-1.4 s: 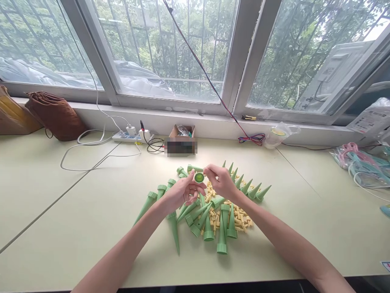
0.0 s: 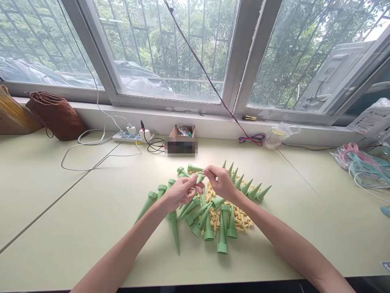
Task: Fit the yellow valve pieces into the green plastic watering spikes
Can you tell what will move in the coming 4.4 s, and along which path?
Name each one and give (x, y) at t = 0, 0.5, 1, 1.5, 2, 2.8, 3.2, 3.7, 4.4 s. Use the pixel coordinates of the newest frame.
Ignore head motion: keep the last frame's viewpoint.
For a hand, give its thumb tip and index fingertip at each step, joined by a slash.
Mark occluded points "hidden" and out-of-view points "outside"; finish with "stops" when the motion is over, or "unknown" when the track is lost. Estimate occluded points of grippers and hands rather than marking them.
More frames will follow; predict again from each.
left hand: (201, 175)/(203, 190) (204, 184)/(202, 176) (196, 172)/(198, 180) (203, 180)/(203, 185) (201, 181)/(205, 175) (205, 183)/(203, 185) (201, 182)/(204, 179) (199, 173)/(200, 189) (201, 182)/(205, 177)

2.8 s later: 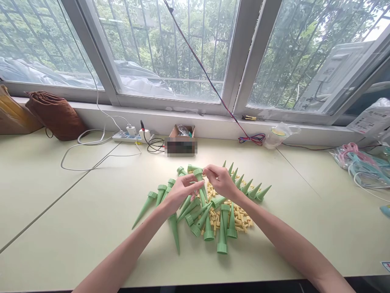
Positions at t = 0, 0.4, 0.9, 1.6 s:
left hand: (205, 183)/(203, 185) (201, 182)/(204, 179) (199, 173)/(200, 189) (201, 182)/(204, 177)

